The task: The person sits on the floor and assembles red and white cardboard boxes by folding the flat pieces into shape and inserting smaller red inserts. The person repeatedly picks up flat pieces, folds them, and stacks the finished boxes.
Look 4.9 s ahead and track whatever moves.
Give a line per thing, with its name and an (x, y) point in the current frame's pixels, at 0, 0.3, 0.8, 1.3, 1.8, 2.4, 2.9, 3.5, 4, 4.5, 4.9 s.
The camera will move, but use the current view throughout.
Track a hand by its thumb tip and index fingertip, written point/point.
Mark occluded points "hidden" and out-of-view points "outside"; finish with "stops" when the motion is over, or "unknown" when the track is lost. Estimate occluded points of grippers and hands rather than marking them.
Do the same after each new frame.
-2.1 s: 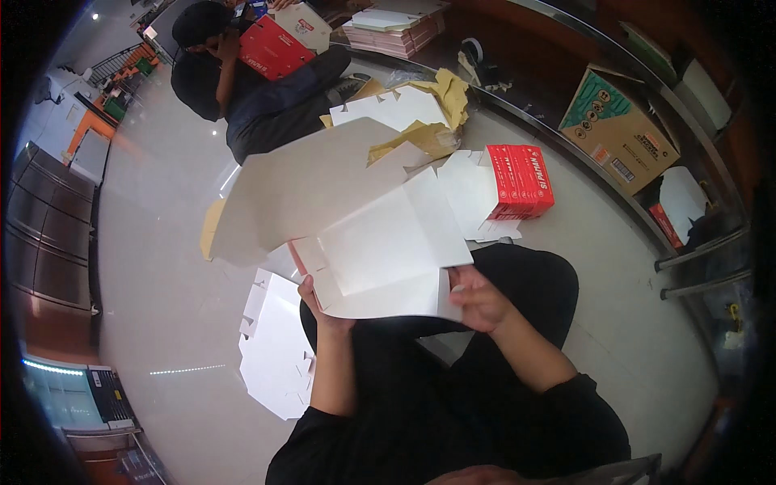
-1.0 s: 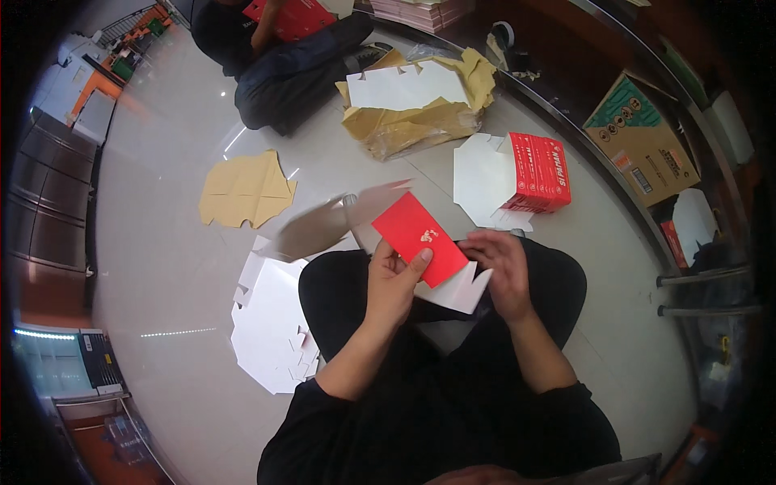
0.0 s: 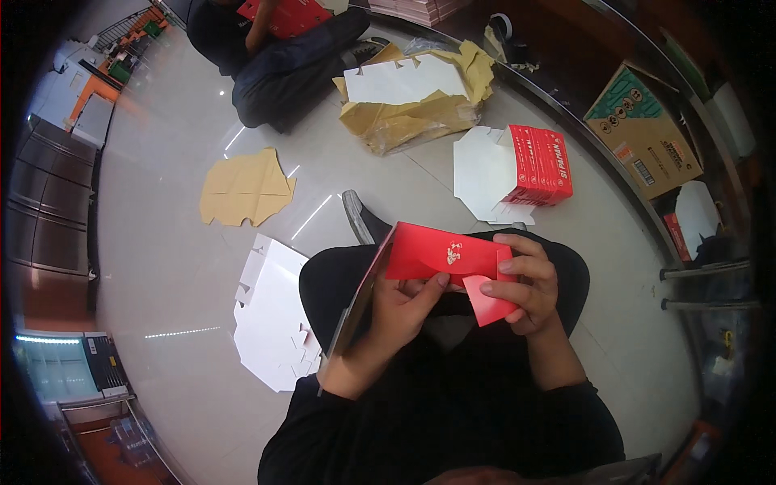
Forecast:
red and white cardboard box: (436, 261) (431, 251) (418, 258) (501, 286) (513, 271) (496, 273) (375, 275) (320, 302) (331, 306) (456, 233) (501, 262)
stack of nested red and white boxes: (533, 167) (533, 167) (533, 167) (533, 167) (533, 167) (533, 167) (533, 167) (546, 165) (593, 244) (556, 344) (559, 338)
left hand: (443, 278)/(436, 242) (437, 267)/(425, 233) (452, 277)/(445, 243) (485, 293)/(483, 253) (506, 300)/(510, 255) (511, 308)/(511, 247) (321, 312)/(323, 300) (313, 314)/(315, 296) (318, 331)/(320, 335) (476, 255)/(474, 231) (510, 272)/(511, 257)
right hand: (503, 324)/(484, 284) (472, 309)/(467, 273) (475, 301)/(506, 262) (543, 274)/(533, 259) (530, 284)/(535, 262) (519, 291)/(523, 282) (510, 244)/(495, 217) (564, 191)/(556, 185) (602, 219)/(615, 213) (530, 303)/(539, 291) (573, 292)/(565, 255)

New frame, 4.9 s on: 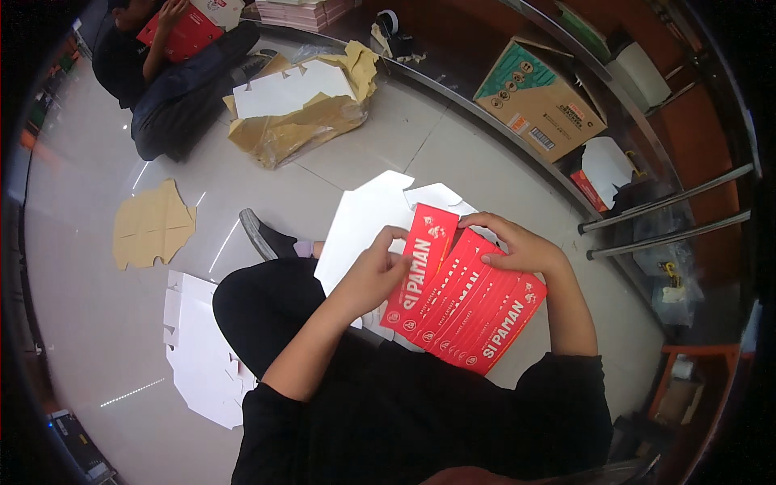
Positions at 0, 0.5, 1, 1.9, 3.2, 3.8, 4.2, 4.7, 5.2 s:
red and white cardboard box: (400, 249) (393, 256) (398, 227) (412, 262) (413, 258) (444, 221) (452, 242) (447, 247) (441, 246)
stack of nested red and white boxes: (479, 309) (478, 303) (475, 255) (472, 237) (481, 250) (491, 270) (460, 316) (454, 303) (456, 293)
left hand: (412, 257)/(410, 242) (429, 242)/(435, 204) (448, 274)/(456, 251) (425, 244)/(436, 237) (428, 233)/(430, 224) (390, 230)/(416, 239) (408, 237)/(419, 247) (408, 293)/(404, 282) (394, 301)/(396, 294)
right hand: (483, 263)/(466, 228) (468, 259)/(455, 234) (470, 255)/(475, 247) (467, 241)/(473, 239) (455, 221)/(460, 232) (501, 204)/(498, 212) (506, 255)/(501, 256) (529, 280)/(514, 277) (520, 276)/(509, 268)

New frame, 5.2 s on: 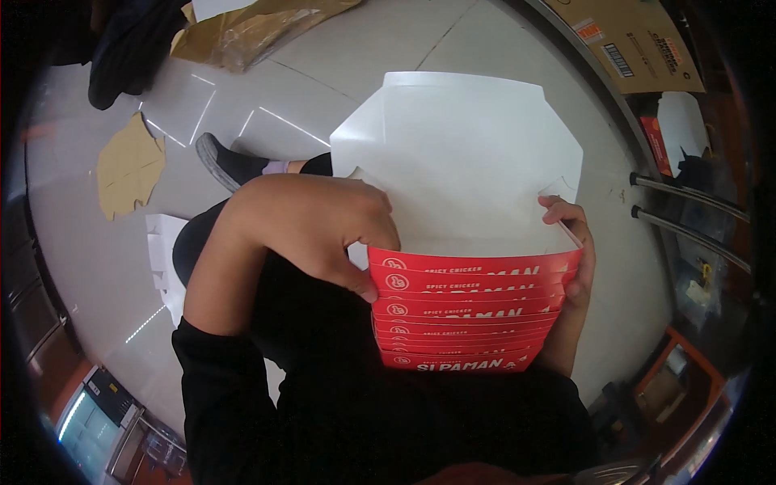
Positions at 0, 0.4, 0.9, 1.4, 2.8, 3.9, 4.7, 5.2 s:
red and white cardboard box: (461, 206) (469, 190) (463, 179) (464, 185) (462, 182) (461, 178) (461, 185) (468, 206)
stack of nested red and white boxes: (467, 320) (488, 313) (545, 255) (548, 252) (550, 248) (551, 247) (548, 261) (541, 286)
left hand: (373, 298)/(378, 284) (416, 294)/(419, 268) (446, 295)/(456, 269) (448, 304)/(460, 278) (444, 302)/(453, 282) (420, 274)/(428, 260) (430, 291)/(442, 274) (435, 309)/(459, 295)
right hand: (568, 283)/(555, 249) (532, 320)/(545, 286) (466, 344)/(457, 316) (460, 337)/(456, 307) (461, 324)/(449, 294) (461, 325)/(452, 297) (471, 323)/(460, 302) (483, 331)/(469, 314)

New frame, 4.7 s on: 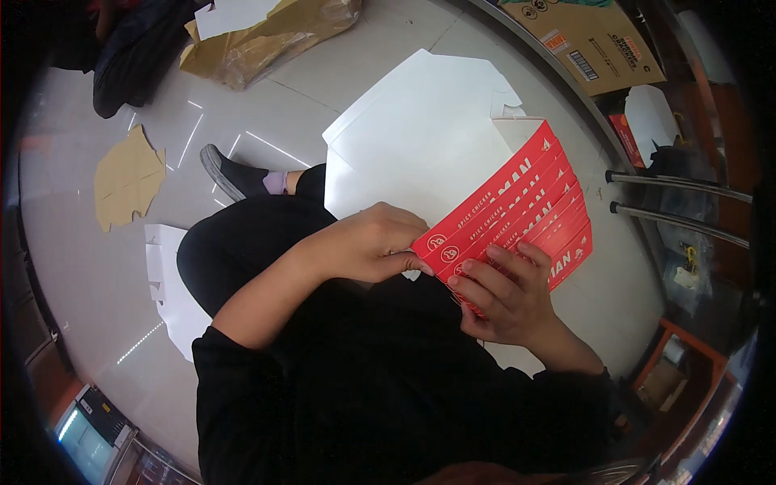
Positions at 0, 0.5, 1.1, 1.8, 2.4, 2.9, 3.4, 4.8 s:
red and white cardboard box: (446, 176) (454, 194) (396, 231) (406, 237) stops
stack of nested red and white boxes: (527, 233) (524, 254) (484, 285) (484, 276) stops
red and white cardboard box: (166, 276) (166, 276) (166, 276) (183, 297) (78, 152) (245, 67) (209, 20) (130, 66)
left hand: (426, 272)/(435, 256) (431, 292)/(452, 276) (195, 244)/(186, 231) (206, 290)/(211, 291) (125, 190)/(124, 187) (302, 181)/(301, 145) (183, 117)/(221, 76) (263, 106)/(205, 85)
right hand: (465, 307)/(454, 281) (477, 313)/(463, 292) (440, 226)/(424, 194) (331, 243)/(315, 236) (264, 168)/(269, 46) (356, 49)/(359, 38) (319, 143)/(295, 144) (273, 142)/(257, 75)

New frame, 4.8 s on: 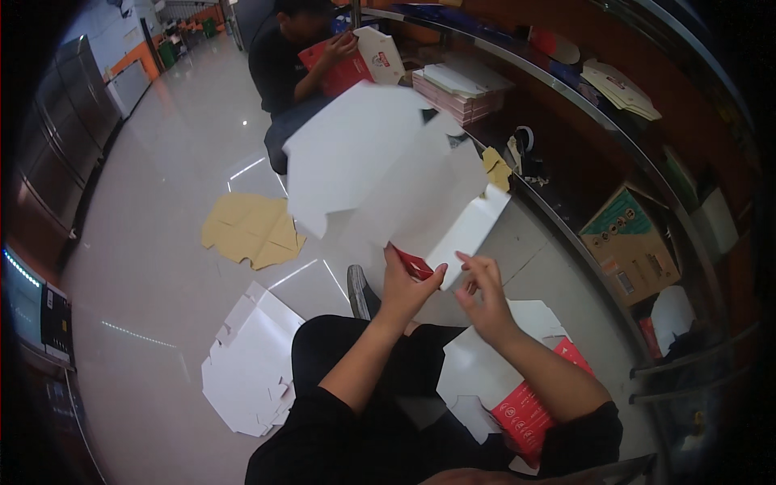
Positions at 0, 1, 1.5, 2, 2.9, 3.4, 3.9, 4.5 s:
red and white cardboard box: (400, 194) (498, 251) (488, 244) (488, 255) (484, 257) (489, 257) (488, 259) (450, 231)
left hand: (446, 271)/(413, 235) (451, 288)/(445, 241) (449, 284)/(440, 241) (455, 287)/(441, 246) (449, 283)/(417, 241) (452, 286)/(423, 241) (453, 288)/(424, 244) (395, 263)/(373, 232)
right hand: (456, 296)/(459, 255) (457, 287)/(469, 265) (484, 268)/(490, 262) (472, 274)/(472, 259) (459, 286)/(463, 277) (455, 289)/(462, 274) (457, 290)/(463, 277) (433, 276)/(443, 265)

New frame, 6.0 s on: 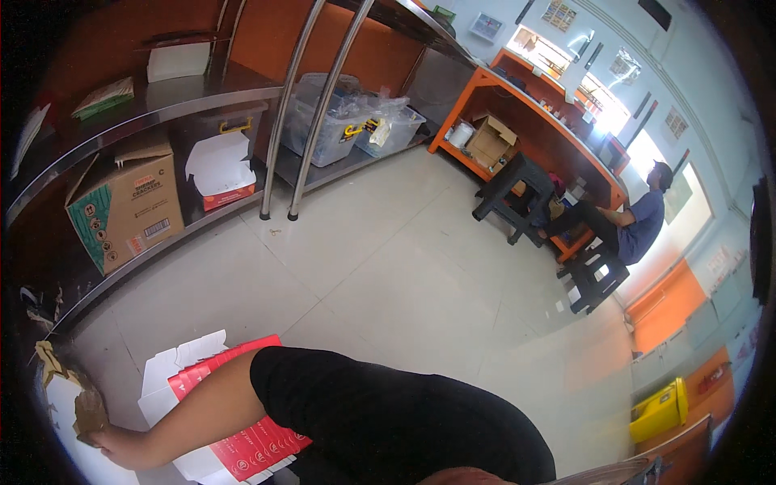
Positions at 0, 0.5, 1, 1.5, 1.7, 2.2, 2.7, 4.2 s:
red and white cardboard box: (75, 430) (84, 443) hidden hidden hidden (92, 449) (93, 454) (106, 471)
right hand: (107, 452)/(100, 450) (128, 480)/(120, 484) unknown

